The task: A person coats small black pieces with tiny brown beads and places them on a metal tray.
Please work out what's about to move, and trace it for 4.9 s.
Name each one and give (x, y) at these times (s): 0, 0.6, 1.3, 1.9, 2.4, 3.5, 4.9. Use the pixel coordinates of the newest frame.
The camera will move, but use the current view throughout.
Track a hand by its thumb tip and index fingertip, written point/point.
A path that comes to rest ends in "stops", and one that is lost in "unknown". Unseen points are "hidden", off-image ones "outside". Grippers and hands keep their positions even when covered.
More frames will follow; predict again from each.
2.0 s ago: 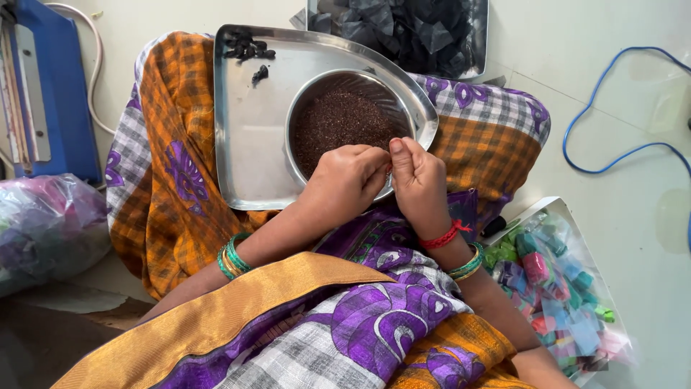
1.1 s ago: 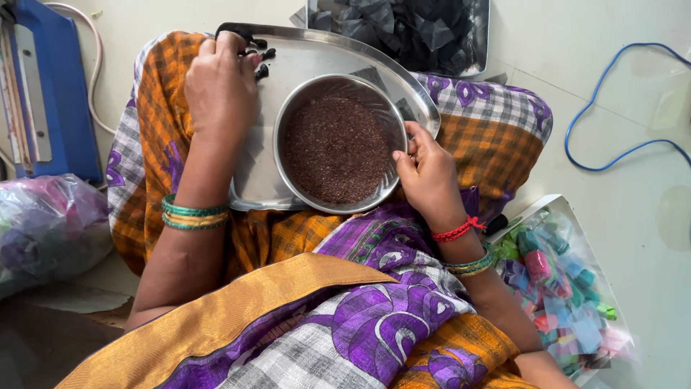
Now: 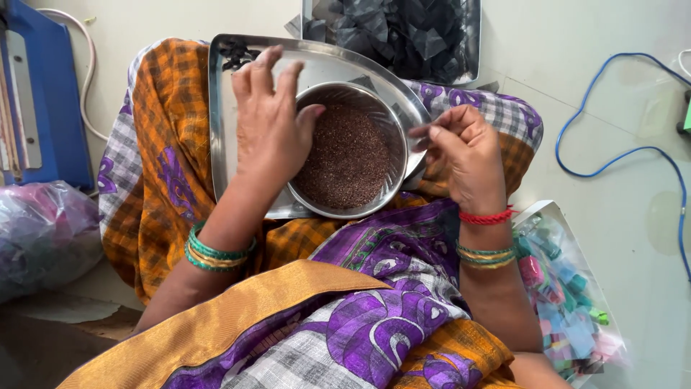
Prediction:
small black wrapper piece: (419, 140) (339, 117) (353, 136) (350, 136) (350, 119) (367, 151) (367, 140)
left hand: (316, 101)/(295, 70) (330, 101)/(332, 101) (346, 126)/(354, 119) (333, 124)/(344, 118) (331, 124)/(342, 114) (353, 146)/(358, 131) (360, 138)/(363, 130)
right hand: (435, 126)/(439, 121) (368, 166)/(366, 158) (373, 145)/(371, 139) (380, 150)/(378, 146) (375, 165)/(379, 164) (377, 135)/(379, 128) (377, 143)/(378, 138)

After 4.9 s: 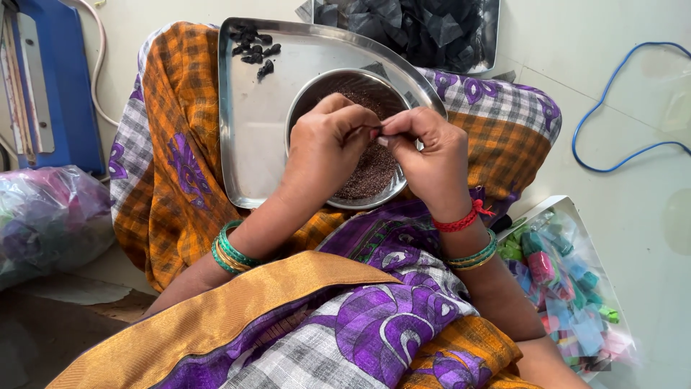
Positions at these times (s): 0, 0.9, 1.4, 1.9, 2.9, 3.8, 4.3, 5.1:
small black wrapper piece: (377, 132) (392, 135) (383, 126) (369, 120) (383, 148) (390, 154) (397, 144) (394, 155)
left hand: (370, 130)/(374, 122) (384, 140)/(349, 99) (379, 136)/(393, 117) (367, 127)/(385, 115) (383, 154)/(374, 158) (384, 158)/(382, 154) (390, 150)/(379, 160) (388, 166)/(389, 154)
right hand: (387, 135)/(389, 130) (389, 134)/(382, 117) (393, 128)/(400, 123) (377, 146)/(371, 125) (390, 153)/(385, 139) (400, 131)/(394, 156) (419, 134)/(403, 135) (406, 131)/(399, 164)

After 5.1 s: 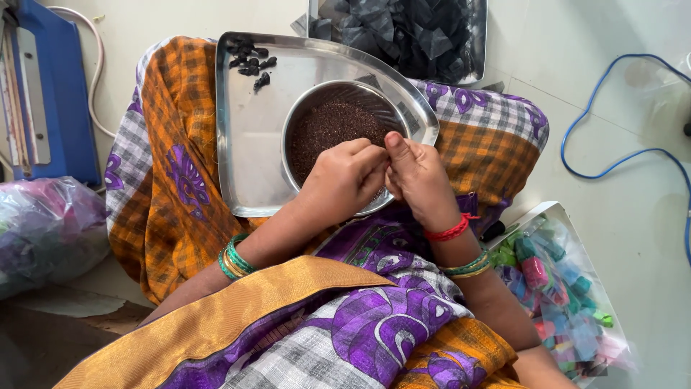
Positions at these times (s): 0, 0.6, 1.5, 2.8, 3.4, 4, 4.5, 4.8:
small black wrapper piece: (388, 160) (392, 163) (387, 160) (245, 79) stops
small black wrapper piece: hidden hidden hidden (405, 131) (359, 120) (358, 131) (361, 132) (372, 148)
left hand: (382, 170)/(383, 159) (383, 169)/(382, 168) (381, 164)/(381, 161) (389, 139)/(372, 99) (345, 120)/(351, 111) (353, 135)/(361, 129) (347, 131)/(353, 122) (352, 143)/(363, 137)
right hand: (399, 137)/(393, 169) (396, 150)/(397, 154) (389, 164)/(391, 154) (415, 138)/(418, 134) (359, 187)/(356, 182) (368, 130)/(362, 126) (391, 132)/(380, 129) (392, 133)/(388, 118)

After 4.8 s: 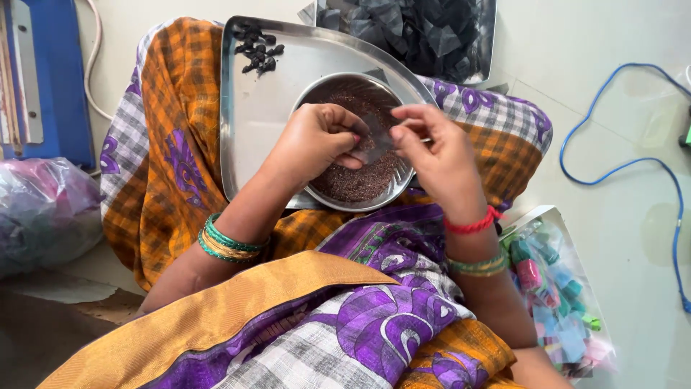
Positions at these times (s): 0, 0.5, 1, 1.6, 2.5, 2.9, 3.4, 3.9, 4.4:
small black wrapper piece: (375, 144) (376, 142) (375, 141) (377, 139) (380, 136) (377, 125) (367, 123) (362, 119) (379, 147)
left hand: (355, 138)/(366, 132) (367, 140)/(365, 123) (359, 138)/(359, 132) (367, 139)/(371, 131) (366, 138)/(347, 110) (372, 135)/(386, 119) (365, 136)/(379, 116) (358, 125)/(375, 120) (380, 151)/(379, 156)
right hand: (397, 129)/(393, 114) (392, 133)/(393, 125) (387, 148)/(385, 131) (379, 142)/(382, 136) (389, 134)/(387, 130) (386, 124)/(395, 119) (378, 130)/(378, 126) (371, 170)/(364, 132) (387, 149)/(388, 140)

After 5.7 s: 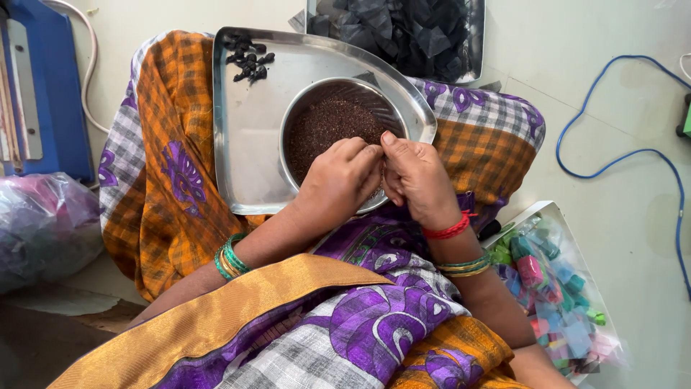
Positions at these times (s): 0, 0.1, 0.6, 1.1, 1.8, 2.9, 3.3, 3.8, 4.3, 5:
small black wrapper piece: (383, 155) (384, 150) (380, 157) (382, 159) (391, 160) (257, 96) stops
small black wrapper piece: (366, 78) (366, 78) (366, 78) (366, 78) (366, 78) (409, 96) (377, 112) (364, 116) (367, 139) (370, 139)
left hand: (378, 170)/(379, 153) (373, 158)/(375, 150) (379, 163)/(377, 159) (373, 168)/(379, 157) (381, 171)/(384, 163) (359, 111)/(348, 67) (368, 123)/(365, 123) (352, 112)/(356, 108) (363, 137)/(371, 132) (357, 133)/(365, 127)
right hand: (392, 135)/(396, 170) (417, 126)/(400, 168) (390, 153)/(391, 155) (386, 142)/(384, 167) (390, 147)/(400, 161) (409, 103)/(419, 79) (380, 150)/(387, 111) (359, 190)/(353, 185) (380, 133)/(373, 128) (397, 130)/(380, 124)

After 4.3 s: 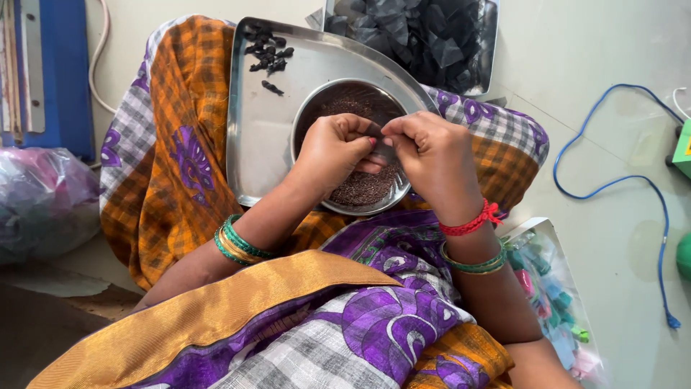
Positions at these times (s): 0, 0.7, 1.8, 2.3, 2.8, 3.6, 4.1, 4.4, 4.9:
small black wrapper piece: (379, 140) (381, 141) (384, 149) (382, 145) (378, 142) (398, 146) (394, 146) (387, 140) (379, 132)
left hand: (374, 138)/(382, 133) (369, 133)/(376, 128) (369, 148)/(372, 132) (363, 140)/(368, 133) (377, 153)/(378, 126) (389, 162)/(368, 107) (370, 148)/(365, 126) (384, 150)/(396, 135) (374, 141)/(385, 125)
right hand: (394, 135)/(389, 129) (412, 134)/(396, 126) (399, 142)/(399, 134) (387, 158)/(386, 138) (391, 148)/(391, 141) (399, 149)/(391, 130) (398, 144)/(396, 135) (397, 141)/(404, 133) (391, 138)/(389, 122)

